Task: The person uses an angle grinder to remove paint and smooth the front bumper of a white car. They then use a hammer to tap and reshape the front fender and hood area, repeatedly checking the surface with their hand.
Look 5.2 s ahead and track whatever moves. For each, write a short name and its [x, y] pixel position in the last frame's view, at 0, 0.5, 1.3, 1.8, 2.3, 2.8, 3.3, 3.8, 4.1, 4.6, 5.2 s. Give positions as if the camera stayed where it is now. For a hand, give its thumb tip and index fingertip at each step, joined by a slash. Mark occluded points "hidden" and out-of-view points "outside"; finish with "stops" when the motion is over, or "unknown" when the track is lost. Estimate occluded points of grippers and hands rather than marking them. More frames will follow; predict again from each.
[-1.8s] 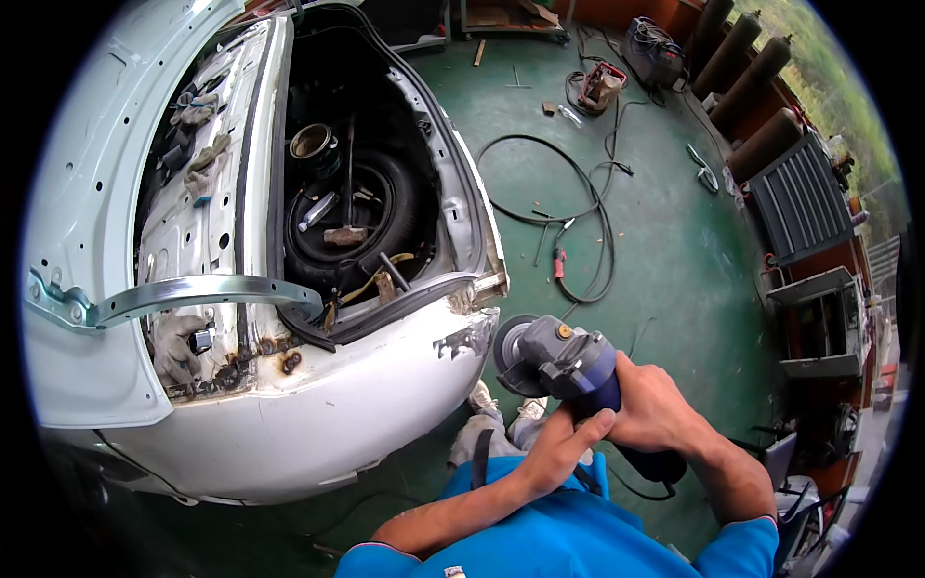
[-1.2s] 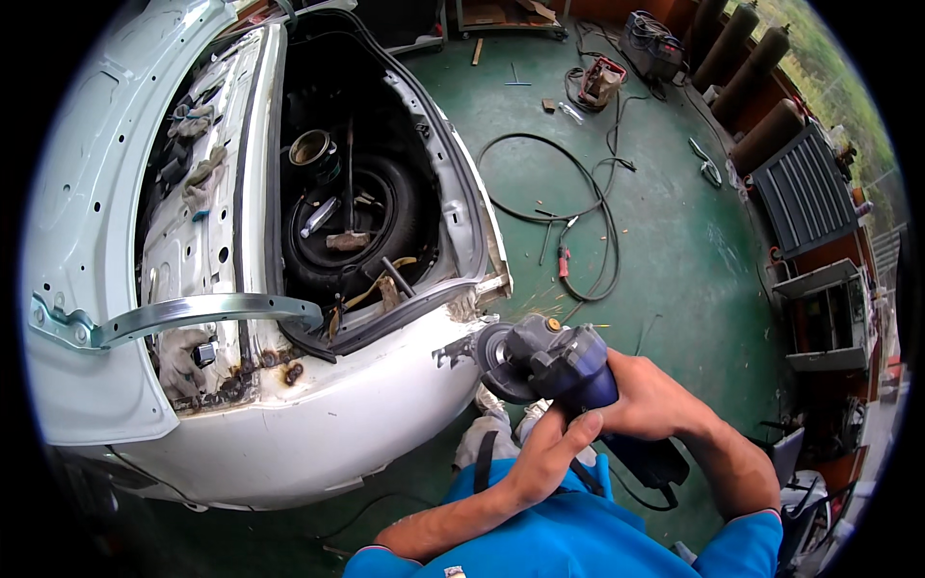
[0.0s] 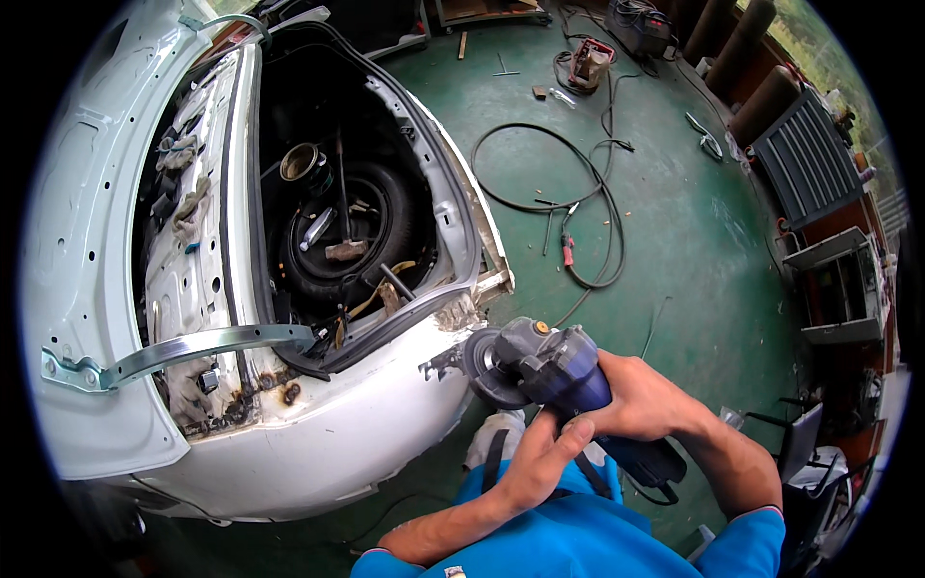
blue and gray angle grinder: [569, 374] [574, 373] [560, 385] [561, 380] [584, 377] [606, 305] [574, 346] [555, 365] [548, 372] [517, 363] [599, 340]
left hand: [585, 422]/[589, 392] [591, 410]/[598, 387] [582, 425]/[578, 402] [582, 417]/[574, 399] [610, 412]/[609, 394] [649, 319]/[633, 302] [628, 350]/[611, 317] [610, 377]/[596, 334] [607, 384]/[590, 340] [576, 378]/[565, 336] [652, 362]/[648, 334]
right hand: [575, 427]/[585, 374] [580, 418]/[585, 365] [566, 433]/[569, 371] [564, 426]/[561, 374] [591, 417]/[590, 366] [635, 338]/[623, 294] [629, 358]/[590, 311] [610, 384]/[577, 334] [604, 392]/[566, 339] [576, 381]/[548, 332] [646, 368]/[621, 311]

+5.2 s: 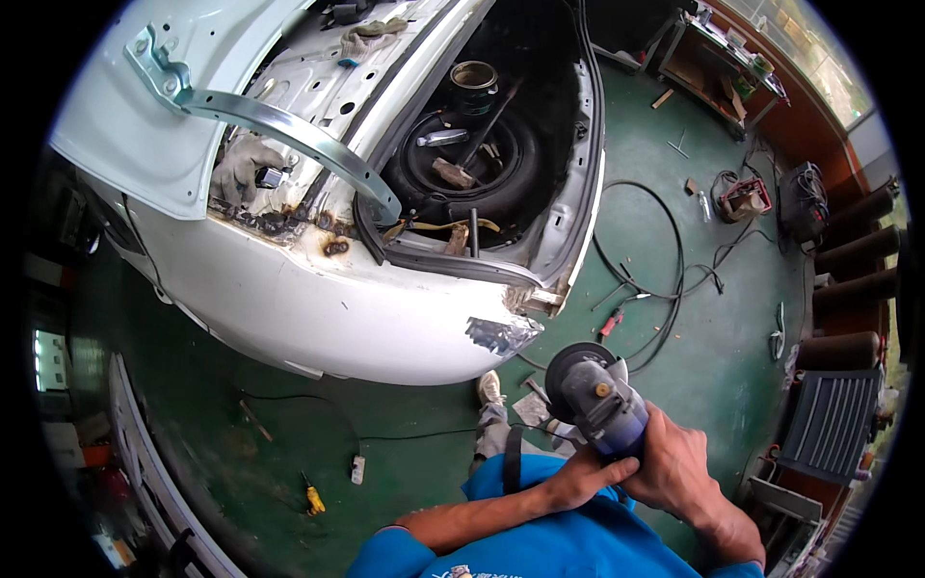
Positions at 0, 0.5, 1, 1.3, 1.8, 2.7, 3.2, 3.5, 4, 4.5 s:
blue and gray angle grinder: [608, 413] [592, 418] [544, 422] [546, 414] [553, 411] [669, 338] [661, 321] [651, 331] [645, 337] [622, 384]
left hand: [633, 462]/[642, 439] [618, 458]/[613, 431] [573, 466]/[565, 425] [577, 459]/[571, 419] [581, 459]/[582, 424] [518, 364]/[504, 335] [637, 402]/[628, 390] [634, 404]/[624, 393] [667, 404]/[651, 388] [644, 427]/[644, 397]
right hand: [625, 463]/[643, 406] [607, 460]/[622, 406] [581, 460]/[590, 400] [580, 465]/[591, 402] [581, 464]/[597, 401] [682, 371]/[676, 343] [681, 356]/[666, 329] [670, 366]/[660, 339] [662, 378]/[660, 341] [633, 435]/[640, 375]

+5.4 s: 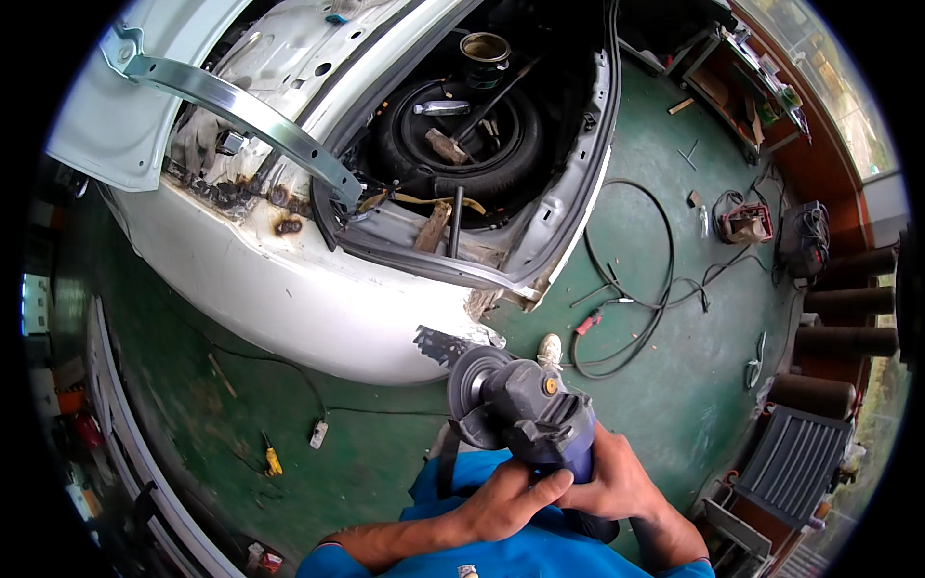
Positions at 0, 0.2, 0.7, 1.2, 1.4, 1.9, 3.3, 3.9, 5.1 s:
blue and gray angle grinder: [546, 428] [552, 428] [554, 439] [541, 443] [537, 446] [558, 439] [579, 404] [581, 406] [529, 414]
left hand: [568, 474]/[574, 454] [572, 476]/[576, 459] [573, 483]/[580, 470] [557, 490]/[570, 466] [554, 498]/[570, 458] [590, 487]/[601, 445] [623, 461]/[637, 412] [625, 463]/[637, 418] [575, 466]/[584, 411]
right hand: [549, 490]/[559, 418] [553, 490]/[562, 421] [557, 496]/[572, 432] [545, 500]/[571, 445] [542, 501]/[567, 434] [581, 485]/[590, 413] [613, 469]/[614, 384] [613, 472]/[618, 390] [569, 477]/[583, 389]

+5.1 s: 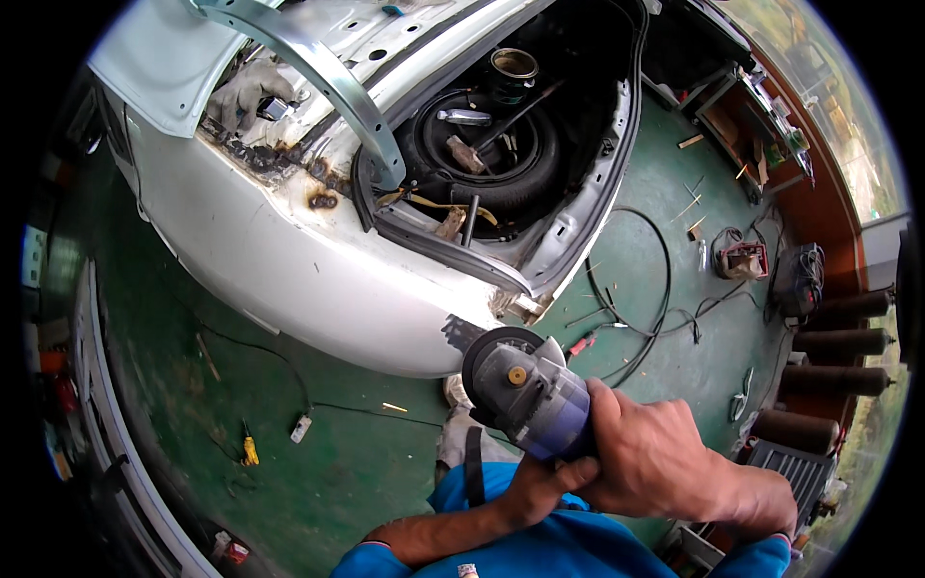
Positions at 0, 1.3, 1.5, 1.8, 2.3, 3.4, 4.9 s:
blue and gray angle grinder: [546, 412] [562, 432] [553, 429] [555, 421] [556, 421] [550, 419] [621, 348]
left hand: [589, 464]/[595, 414] [600, 469]/[588, 437] [590, 465]/[575, 435] [589, 459]/[569, 424] [591, 458]/[572, 423] [576, 455]/[553, 443] [650, 380]/[640, 377]
right hand: [585, 473]/[602, 388] [585, 474]/[597, 412] [573, 469]/[587, 408] [569, 462]/[582, 405] [569, 458]/[581, 403] [554, 464]/[554, 406] [637, 376]/[613, 356]

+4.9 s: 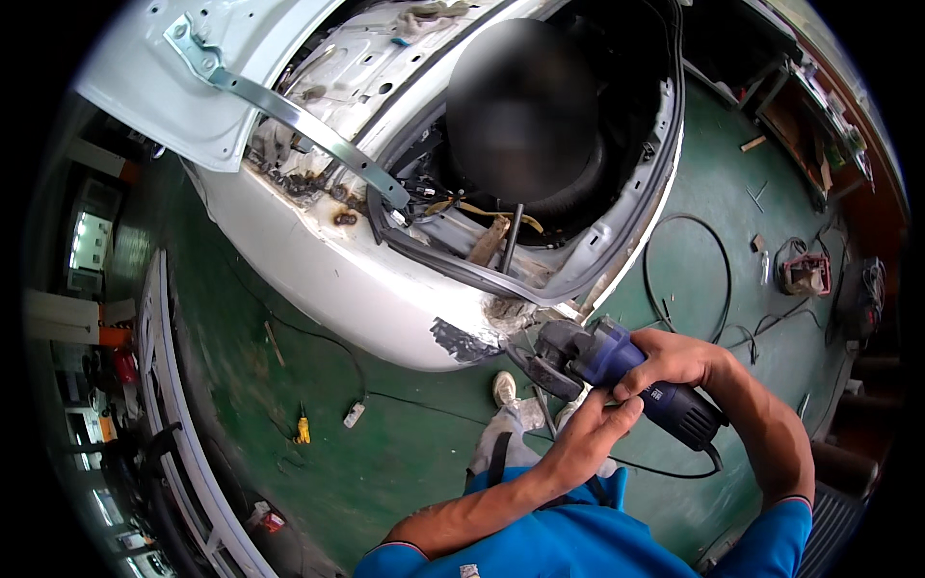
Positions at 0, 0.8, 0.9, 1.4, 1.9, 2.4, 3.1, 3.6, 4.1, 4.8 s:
blue and gray angle grinder: [613, 363] [617, 392] [616, 399] [607, 411] [561, 427] [566, 430] [541, 424] [539, 424] [512, 416] [531, 443]
left hand: [633, 399]/[636, 394] [635, 425]/[631, 424] [634, 436]/[626, 434] [631, 472]/[621, 443] [573, 475]/[601, 439] [571, 484]/[601, 454] [544, 484]/[572, 453] [539, 482]/[570, 459] [520, 471]/[557, 444] [531, 484]/[543, 460]
right hand: [619, 393]/[612, 370] [624, 421]/[615, 405] [622, 430]/[611, 410] [606, 459]/[610, 411] [579, 473]/[595, 414] [569, 483]/[599, 426] [539, 477]/[579, 438] [536, 477]/[578, 442] [519, 478]/[557, 421] [517, 477]/[549, 455]

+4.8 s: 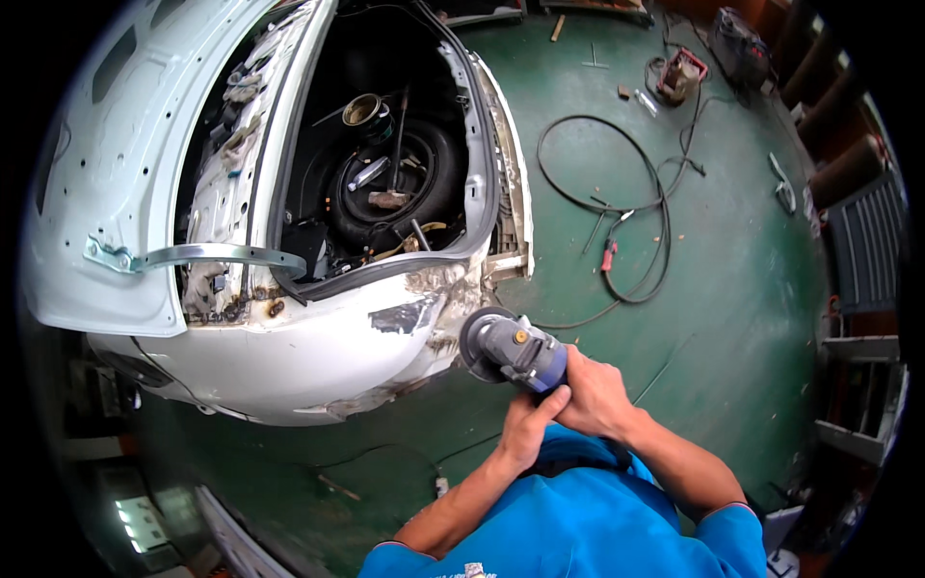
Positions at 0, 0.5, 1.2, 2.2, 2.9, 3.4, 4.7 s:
blue and gray angle grinder: [533, 360] [476, 369] [473, 360] [492, 338] [490, 341] [476, 367] [482, 361]
left hand: [562, 390]/[562, 368] [499, 395]/[486, 383] [492, 395]/[483, 383] [507, 369]/[504, 354] [506, 372]/[505, 356] [491, 395]/[485, 385] [487, 391]/[483, 383]
right hand: [548, 396]/[557, 357] [476, 403]/[489, 371] [465, 401]/[486, 365] [490, 374]/[511, 354] [489, 378]/[511, 356] [475, 398]/[487, 363] [479, 395]/[479, 366]

